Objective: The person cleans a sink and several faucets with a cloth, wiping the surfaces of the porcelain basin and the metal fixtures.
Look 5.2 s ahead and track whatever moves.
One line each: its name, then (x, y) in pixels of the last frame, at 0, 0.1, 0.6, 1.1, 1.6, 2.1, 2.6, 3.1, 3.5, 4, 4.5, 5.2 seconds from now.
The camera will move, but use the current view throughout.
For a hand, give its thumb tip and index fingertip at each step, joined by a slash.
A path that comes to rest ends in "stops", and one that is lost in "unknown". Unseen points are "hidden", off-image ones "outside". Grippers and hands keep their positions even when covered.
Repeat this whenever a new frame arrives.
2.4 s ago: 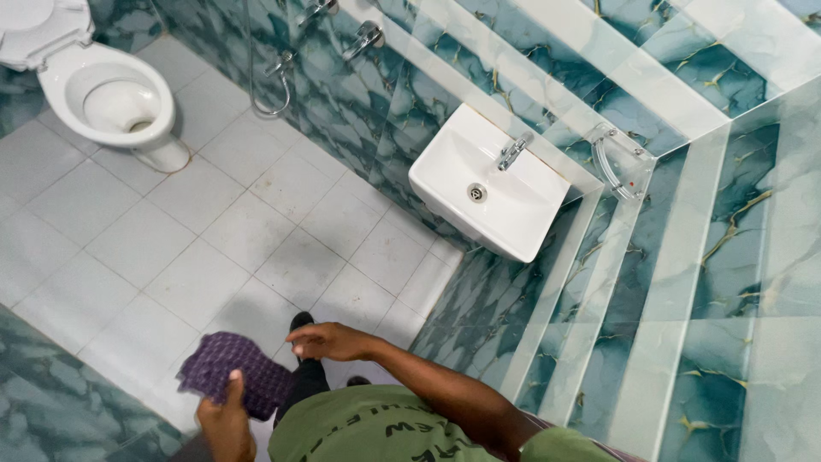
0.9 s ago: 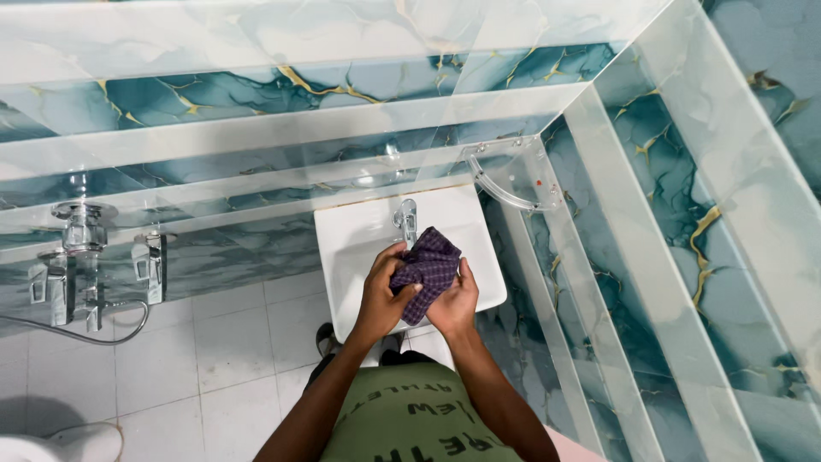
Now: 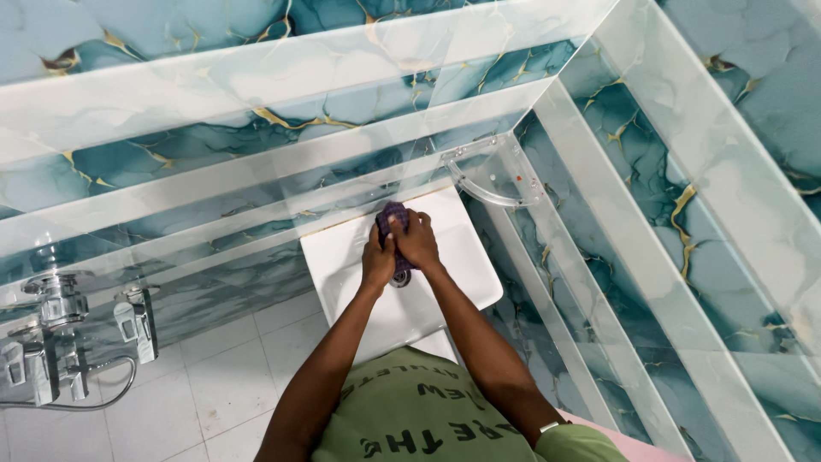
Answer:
purple checked cloth: (395, 231) (391, 221) (382, 232) (384, 238) (389, 263) (396, 284) (367, 229) (361, 232) (362, 233) (363, 242) (384, 274) (373, 258)
left hand: (393, 230)/(378, 215) (389, 241)/(389, 234) (381, 241)/(366, 225) (382, 233)/(380, 247) (386, 248)/(379, 260) (384, 260)/(382, 270) (367, 243)/(361, 227) (362, 240)/(353, 229) (363, 246)/(356, 237) (359, 244)/(361, 248) (376, 263)/(367, 264) (365, 251)/(367, 254)
right hand: (392, 217)/(411, 205) (381, 221)/(402, 208) (389, 228)/(400, 237) (384, 223)/(394, 236) (386, 230)/(395, 241) (387, 247)/(396, 252) (376, 235)/(375, 220) (369, 235)/(369, 220) (367, 242)/(365, 236) (366, 239)/(371, 245) (381, 261)/(390, 266) (377, 247)/(371, 250)

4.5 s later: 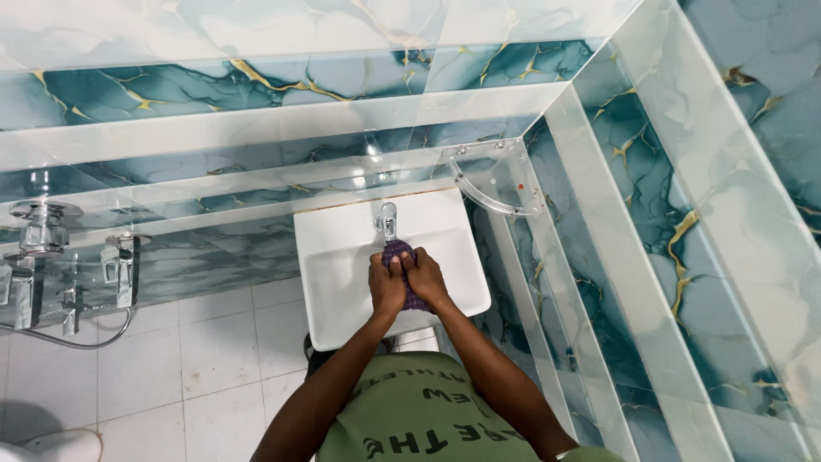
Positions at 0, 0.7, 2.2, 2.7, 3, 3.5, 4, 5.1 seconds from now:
purple checked cloth: (402, 267) (392, 249) (392, 269) (381, 235) (397, 273) (417, 274) (398, 222) (382, 219)
left hand: (395, 254)/(386, 254) (386, 240)/(387, 244) (373, 252)/(395, 260) (397, 239)/(384, 239) (380, 241)/(386, 253) (397, 281)/(399, 284) (371, 215)/(365, 205) (366, 192)/(374, 202)
right hand: (400, 253)/(409, 259) (399, 239)/(392, 240) (385, 259)/(400, 257) (400, 231)/(381, 237) (388, 239)/(382, 244) (407, 254)/(414, 250) (398, 214)/(395, 199) (387, 207)/(376, 214)

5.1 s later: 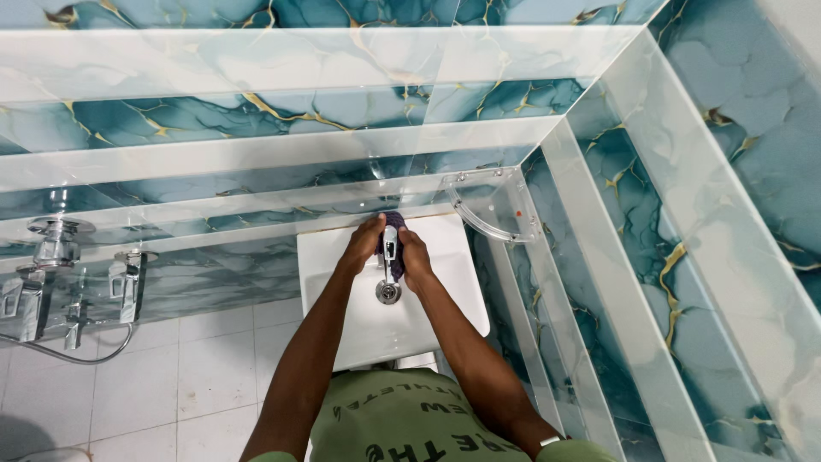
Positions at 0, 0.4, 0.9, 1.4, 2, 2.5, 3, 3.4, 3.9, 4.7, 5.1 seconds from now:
purple checked cloth: (396, 241) (388, 232) (404, 239) (403, 243) (392, 231) (394, 225) (389, 231) (388, 252) (396, 256) (384, 229) (389, 234)
left hand: (382, 215)/(389, 224) (383, 234)/(384, 246) (395, 202)/(394, 217) (389, 210)/(390, 236) (373, 213)/(383, 236) (381, 222)/(389, 238) (375, 229)/(381, 234) (376, 265)/(380, 257) (395, 248)/(382, 238) (384, 235)/(387, 234) (392, 235)/(381, 231)
right hand: (402, 230)/(391, 236) (390, 210)/(384, 220) (407, 230)/(398, 228) (409, 236)/(396, 235) (403, 230)/(396, 235) (404, 218)/(400, 220) (393, 245)/(396, 230) (398, 282)/(399, 262) (408, 244)/(402, 242) (390, 219)/(388, 211) (391, 228)/(383, 223)

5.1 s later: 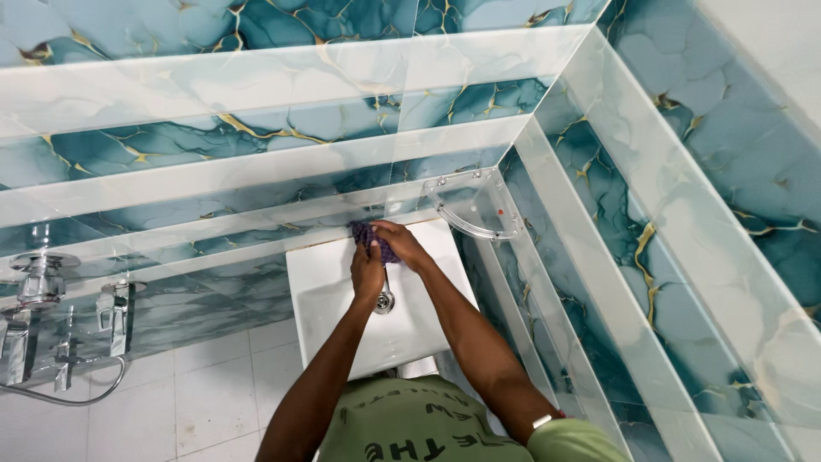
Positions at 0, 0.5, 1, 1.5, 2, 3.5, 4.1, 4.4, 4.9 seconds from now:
purple checked cloth: (372, 239) (380, 238) (361, 232) (386, 264) (371, 247) (389, 264) (418, 284) (396, 248) (395, 248)
left hand: (374, 240)/(363, 236) (376, 231)/(370, 232) (367, 230)/(351, 230) (390, 246)/(383, 224) (367, 260)/(354, 247) (399, 276)/(374, 259) (412, 310)/(397, 296) (365, 269)/(364, 260) (371, 219)/(382, 219)
right hand: (373, 233)/(365, 229) (384, 237)/(375, 233) (368, 224)/(357, 226) (390, 257)/(379, 257) (378, 256)/(382, 238) (402, 242)/(394, 248) (413, 271)/(413, 270) (405, 228)/(393, 229) (399, 230)/(388, 231)

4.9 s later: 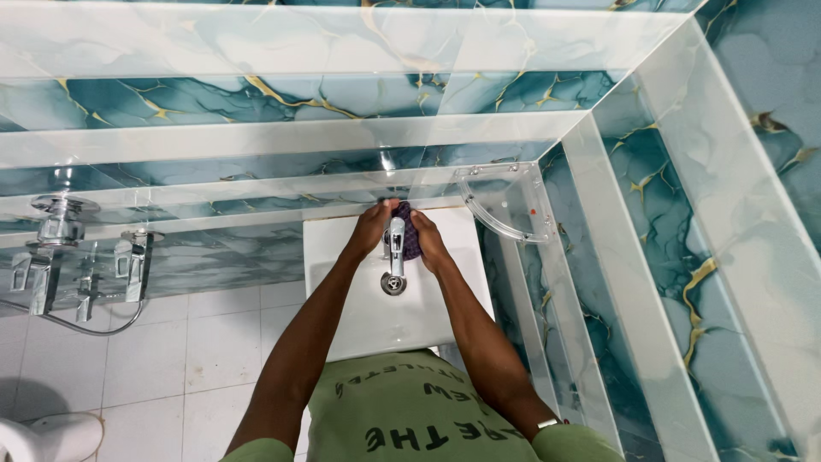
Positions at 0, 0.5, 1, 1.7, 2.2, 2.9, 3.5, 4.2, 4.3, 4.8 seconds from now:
purple checked cloth: (407, 231) (418, 295) (388, 248) (400, 235) (398, 225) (402, 259) (405, 256) (399, 257) (399, 252) (408, 237)
left hand: (385, 199)/(397, 200) (380, 249)/(378, 244) (371, 232)/(365, 230) (390, 204)/(387, 199) (398, 211)/(395, 199) (409, 261)/(383, 239) (391, 250)/(380, 221) (411, 266)/(384, 242) (411, 262)/(382, 238) (393, 261)/(384, 261)
right hand: (413, 213)/(402, 213) (410, 273)/(403, 278) (404, 272)/(405, 257) (401, 262)/(409, 251) (399, 251)/(403, 260) (419, 249)/(420, 249) (424, 227)/(416, 220) (405, 258)/(388, 250) (406, 253)/(387, 248) (416, 228)/(426, 209)

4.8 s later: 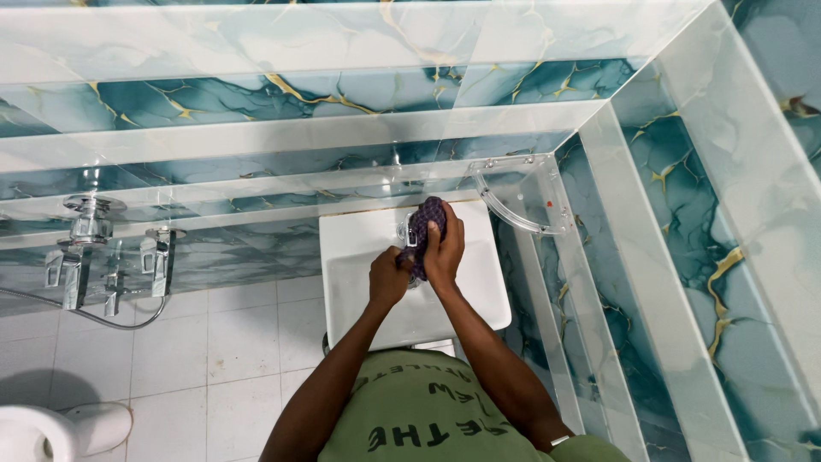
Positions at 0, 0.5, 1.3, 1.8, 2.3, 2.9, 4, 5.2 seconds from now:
purple checked cloth: (425, 231) (384, 216) (389, 218) (390, 247) (383, 242) (393, 247) (381, 235) (383, 225)
left hand: (409, 255)/(400, 255) (396, 228)/(383, 209) (404, 212)/(381, 212) (385, 199)/(384, 222) (412, 204)/(391, 215) (399, 203)/(389, 223) (378, 214)/(372, 238) (379, 244)/(373, 229)
right hand: (433, 222)/(442, 203) (390, 219)/(401, 199) (381, 213)/(386, 214) (381, 212)/(390, 224) (392, 213)/(383, 224) (399, 212)/(391, 231) (372, 201)/(371, 208) (386, 246)/(389, 223)

